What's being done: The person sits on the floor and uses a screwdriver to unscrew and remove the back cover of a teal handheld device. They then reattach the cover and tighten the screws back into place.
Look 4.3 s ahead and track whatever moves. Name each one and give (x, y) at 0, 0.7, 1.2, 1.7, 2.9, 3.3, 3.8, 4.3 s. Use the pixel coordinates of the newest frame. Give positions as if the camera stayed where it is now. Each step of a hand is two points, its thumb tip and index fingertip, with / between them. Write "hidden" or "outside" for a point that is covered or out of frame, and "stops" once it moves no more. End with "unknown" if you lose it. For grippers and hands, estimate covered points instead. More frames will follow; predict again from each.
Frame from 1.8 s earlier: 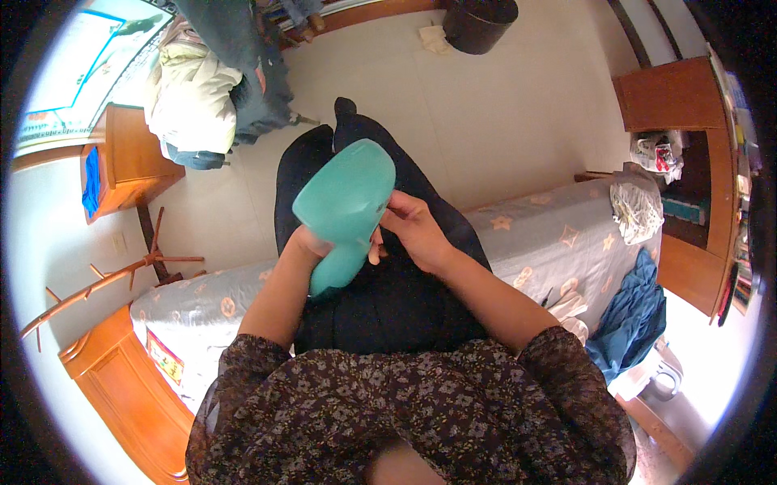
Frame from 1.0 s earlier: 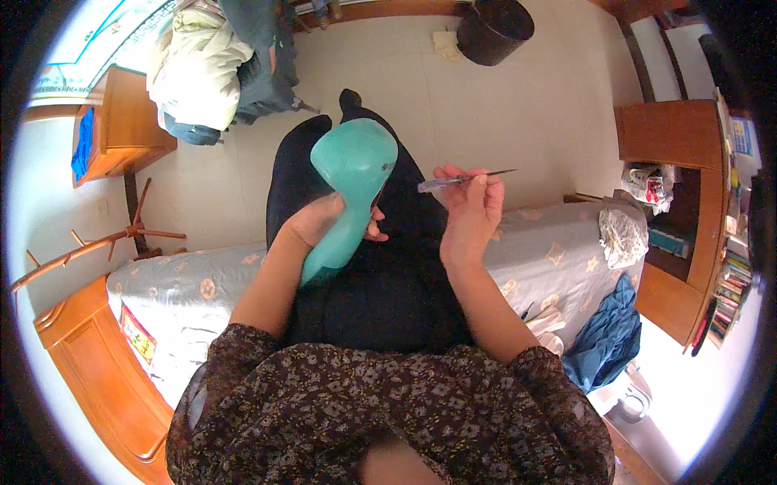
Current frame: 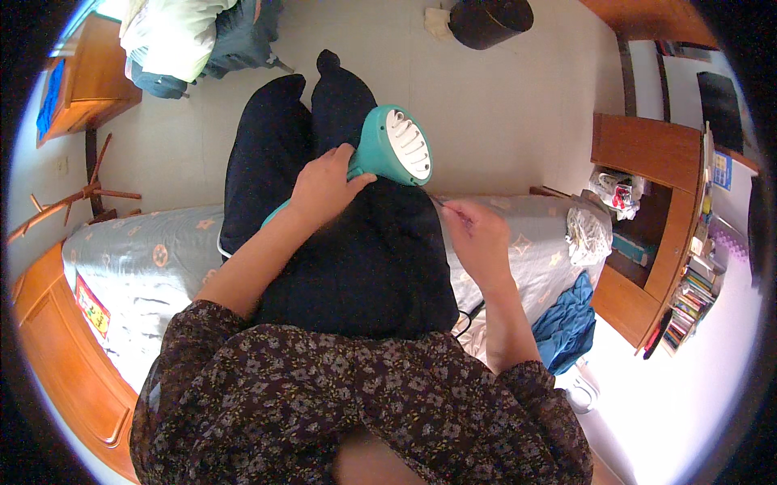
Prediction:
clear-handled screwdriver: (458, 213) (431, 195) (440, 200) (436, 204) (429, 201) (428, 196) (419, 187) (425, 191)
right hand: (448, 211)/(451, 205) (427, 198)/(437, 202) (433, 199)/(443, 194) (437, 207)/(446, 208) (430, 203)/(441, 203) (427, 201)/(438, 199) (436, 213)/(429, 202) (428, 196)/(443, 202)

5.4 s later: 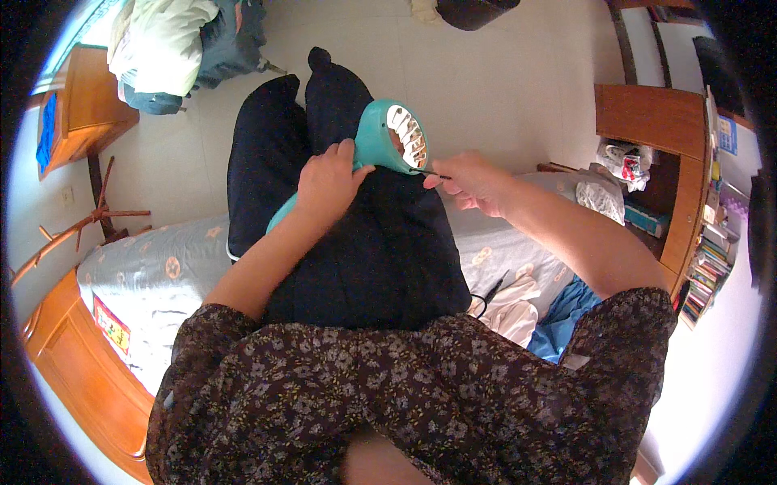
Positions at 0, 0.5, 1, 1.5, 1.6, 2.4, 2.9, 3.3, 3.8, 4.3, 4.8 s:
clear-handled screwdriver: (436, 175) (418, 174) (425, 177) (431, 175) (430, 176) (432, 173) (438, 182) (423, 176) (431, 181) (423, 176) (436, 175)
right hand: (429, 171)/(431, 187) (436, 193)/(435, 188) (427, 184)/(433, 195) (429, 180)/(438, 185) (428, 179)/(435, 189) (429, 163)/(434, 175) (432, 173)/(435, 185) (428, 177)/(431, 175) (427, 175)/(431, 186) (438, 196)/(429, 190) (441, 162)/(447, 150)

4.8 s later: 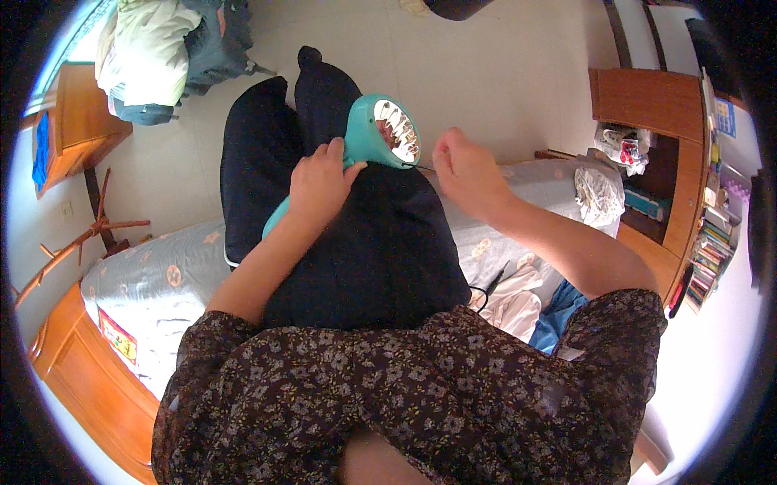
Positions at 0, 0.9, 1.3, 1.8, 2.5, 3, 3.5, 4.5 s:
right hand: (434, 156)/(440, 144) (428, 167)/(437, 147) (432, 172)/(434, 153) (429, 176)/(440, 160) (434, 177)/(439, 161) (435, 162)/(437, 144) (436, 169)/(450, 144) (439, 169)/(449, 148)

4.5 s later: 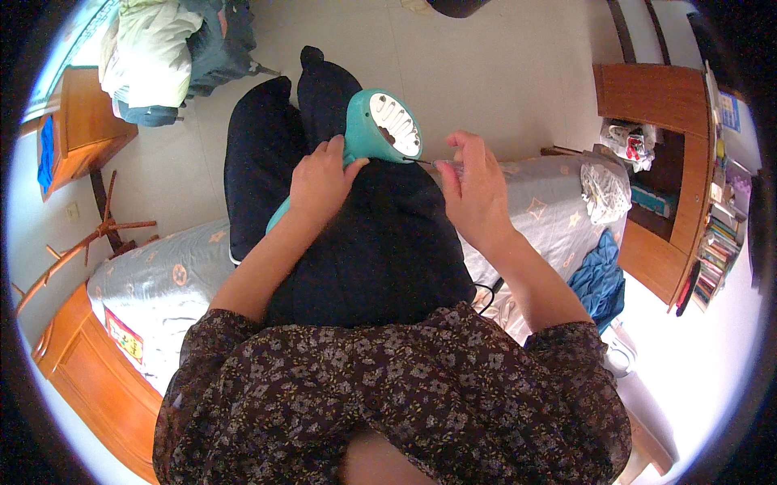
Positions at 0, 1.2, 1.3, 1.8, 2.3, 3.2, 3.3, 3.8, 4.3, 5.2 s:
clear-handled screwdriver: (442, 164) (443, 166) (442, 165) (441, 163) (444, 167) (455, 173) (457, 173) (467, 176) (460, 193) (449, 198)
right hand: (442, 164)/(452, 143) (436, 169)/(459, 142) (437, 171)/(460, 144) (443, 167)/(459, 140) (442, 170)/(455, 143) (459, 178)/(468, 155) (464, 177)/(472, 157) (482, 185)/(487, 179) (473, 197)/(477, 193) (451, 200)/(462, 204)

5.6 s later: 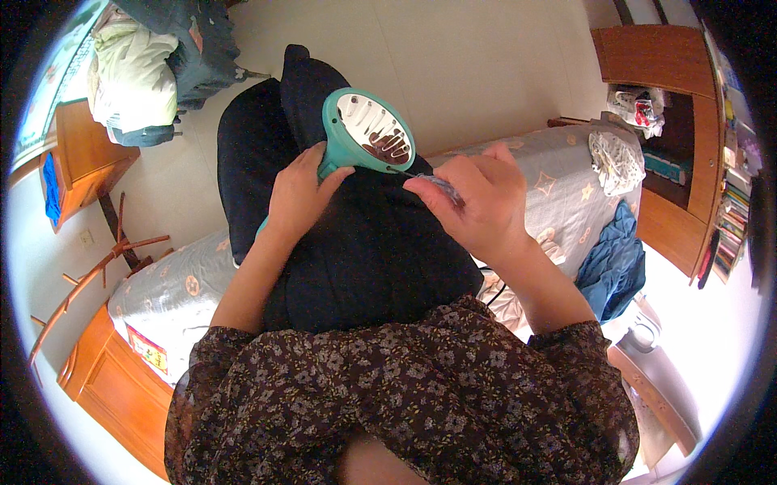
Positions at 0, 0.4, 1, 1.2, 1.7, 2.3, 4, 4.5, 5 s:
clear-handled screwdriver: (429, 181) (424, 180) (423, 181) (425, 178) (423, 176) (421, 175) (397, 140) (387, 130) (350, 114)
right hand: (419, 184)/(443, 182) (428, 185)/(431, 178) (410, 189)/(443, 184) (411, 189)/(441, 181) (427, 190)/(429, 168) (429, 188)/(430, 156) (384, 146)/(409, 139) (373, 134)/(404, 130) (346, 99)/(369, 100)

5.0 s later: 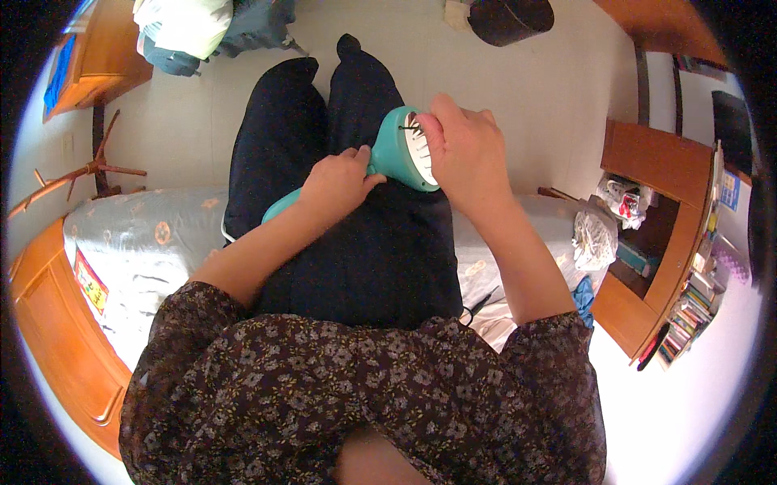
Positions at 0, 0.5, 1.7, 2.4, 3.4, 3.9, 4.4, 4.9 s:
teal handheld garment steamer: (384, 159) (389, 159) (434, 240) (444, 247) stops
clear-handled screwdriver: (418, 130) (419, 133) (493, 267) (508, 290) (501, 262) (509, 270) (511, 279) (515, 269)
left hand: (383, 179)/(363, 150) (383, 182)/(364, 152) (414, 255)/(422, 224) (424, 260)/(432, 228) stops
right hand: (421, 116)/(438, 125) (426, 140)/(434, 133) (504, 262)/(509, 270) (505, 283)/(526, 282) (556, 262)/(519, 278) (551, 270)/(524, 273) (528, 273)/(536, 274) (511, 266)/(529, 270)

